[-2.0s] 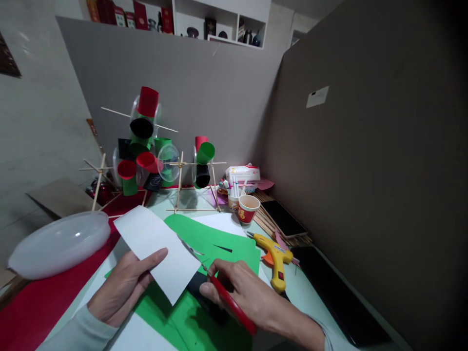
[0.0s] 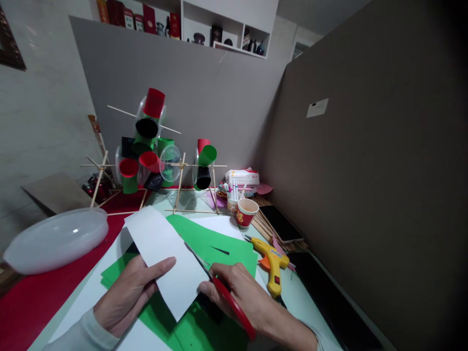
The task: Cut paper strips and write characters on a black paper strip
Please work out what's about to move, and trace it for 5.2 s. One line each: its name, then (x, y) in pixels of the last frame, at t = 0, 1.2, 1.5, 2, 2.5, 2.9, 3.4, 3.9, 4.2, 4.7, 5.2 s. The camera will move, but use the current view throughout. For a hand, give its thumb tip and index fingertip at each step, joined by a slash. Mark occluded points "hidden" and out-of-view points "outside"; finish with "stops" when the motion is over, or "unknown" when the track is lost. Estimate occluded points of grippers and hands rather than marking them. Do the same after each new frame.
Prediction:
white paper strip: (167, 261) (154, 245) (150, 239) (160, 252) (162, 254) (166, 258) (165, 258) (166, 256) (172, 259) (175, 262) (177, 266)
left hand: (179, 254)/(174, 237) (179, 249)/(176, 237) (182, 251)/(181, 243) (184, 253)/(174, 237) (185, 254)/(176, 237) (182, 254)/(180, 243) (177, 249)/(171, 239) (180, 251)/(174, 242) (183, 255)/(180, 248) (185, 255)/(183, 252) (188, 259)/(181, 244)
right hand: (199, 285)/(221, 296) (210, 307)/(214, 291) (208, 313)/(211, 291) (214, 304)/(212, 293) (212, 310)/(210, 292) (220, 304)/(213, 294) (221, 308)/(210, 292) (216, 294)/(212, 297) (211, 291)/(208, 292) (213, 284)/(211, 295) (218, 290)/(220, 300)

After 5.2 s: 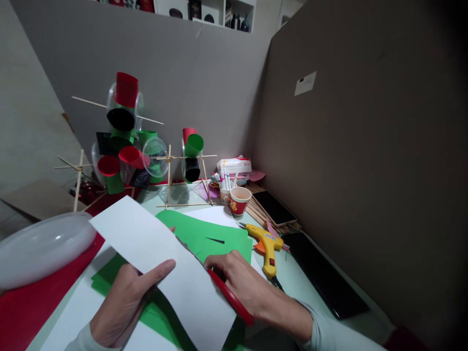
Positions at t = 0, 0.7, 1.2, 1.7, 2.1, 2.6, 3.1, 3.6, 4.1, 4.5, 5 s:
white paper strip: (168, 261) (142, 249) (148, 254) (146, 254) (148, 253) (153, 255) (155, 258) (158, 259) (160, 259) (163, 263) (161, 268)
red-handled scissors: (218, 282) (215, 272) (215, 286) (215, 284) (215, 283) (216, 283) (217, 275) (215, 282) (213, 287) (212, 287) (212, 283)
left hand: (178, 254)/(172, 239) (159, 243)/(146, 224) (165, 248)/(155, 229) (165, 246)/(151, 229) (169, 249)/(158, 232) (169, 250)/(156, 232) (167, 252)/(164, 235) (173, 254)/(167, 238) (178, 269)/(175, 244) (179, 261)/(167, 239) (169, 253)/(165, 242)
right hand: (212, 280)/(215, 289) (215, 301)/(212, 279) (210, 295)/(201, 285) (207, 279)/(203, 287) (211, 279)/(204, 290) (211, 279)/(209, 294) (203, 291)/(215, 285) (205, 307)/(210, 291) (203, 299)/(202, 289) (200, 285)/(200, 290) (199, 284)/(205, 293)

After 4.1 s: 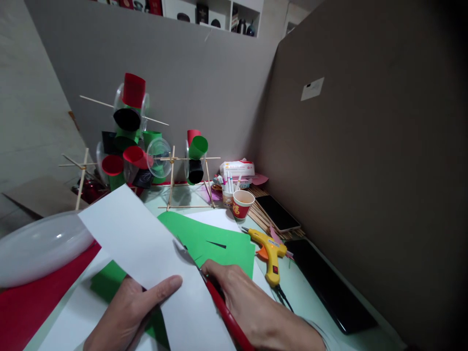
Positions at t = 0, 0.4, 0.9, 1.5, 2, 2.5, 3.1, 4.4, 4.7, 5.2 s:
white paper strip: (161, 263) (164, 267) (162, 272) (159, 269) (159, 270) (159, 270) (173, 282) (168, 279) stops
left hand: (180, 274)/(177, 247) (181, 267)/(169, 242) (171, 257)/(166, 244) (172, 256)/(164, 238) (177, 272)/(168, 241) (177, 270)/(162, 239) (161, 253)/(159, 242) (173, 260)/(171, 249) (173, 263)/(172, 250) (176, 261)/(178, 249)
right hand: (205, 307)/(204, 296) (202, 291)/(201, 297) (201, 291)/(207, 300) (197, 322)/(195, 295) (199, 310)/(199, 298) (198, 297)/(200, 301) (199, 300)/(196, 305) (199, 292)/(199, 300) (201, 291)/(201, 305) (202, 287)/(203, 303)

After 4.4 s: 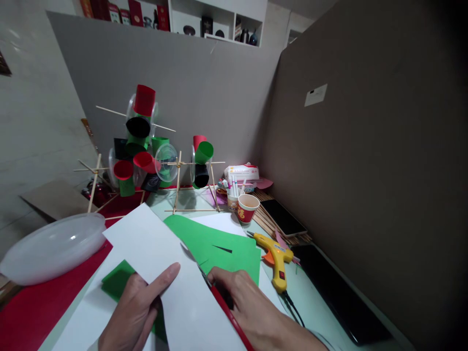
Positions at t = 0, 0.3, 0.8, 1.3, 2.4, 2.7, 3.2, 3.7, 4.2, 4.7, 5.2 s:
white paper strip: (177, 281) (178, 282) (178, 280) (180, 283) (183, 289) (181, 290) (121, 291) (119, 305) (145, 314) (156, 318) (160, 330)
red-handled scissors: (217, 295) (220, 295) (219, 296) (216, 295) (219, 298) (222, 286) (249, 288) (234, 273) (240, 272) stops
left hand: (181, 262)/(179, 252) (182, 265)/(179, 252) (185, 263)/(185, 252) (186, 274)/(175, 245) (183, 262)/(166, 238) (181, 262)/(167, 240) (133, 243)/(137, 234) (144, 245)/(141, 258) (163, 251)/(169, 245) (171, 253)/(165, 258) (168, 253)/(165, 256)
right hand: (207, 295)/(206, 303) (209, 295)/(209, 308) (209, 290)/(210, 306) (206, 295)/(212, 300) (210, 296)/(205, 309) (203, 281)/(219, 293) (223, 279)/(222, 292) (233, 270)/(238, 261) (176, 293)/(179, 260) (193, 322)/(177, 305) (227, 261)/(216, 262)

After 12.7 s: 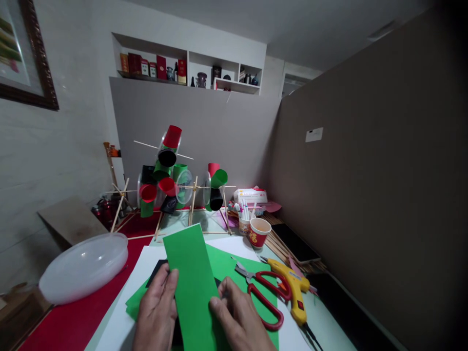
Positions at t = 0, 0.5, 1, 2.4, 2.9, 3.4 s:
white paper strip: hidden hidden hidden (253, 234) (285, 248) (256, 260)
long green paper strip: (195, 287) (198, 288) (201, 305) (189, 249) (221, 268) (233, 333)
left hand: (182, 267)/(174, 259) (188, 271)/(181, 264) (175, 255)/(171, 249) (169, 260)/(153, 260) unknown
right hand: (211, 295)/(216, 304) (212, 294)/(208, 282) (214, 300)/(209, 306) (261, 237)/(245, 247) (240, 253)/(244, 262) (224, 309)/(212, 285)

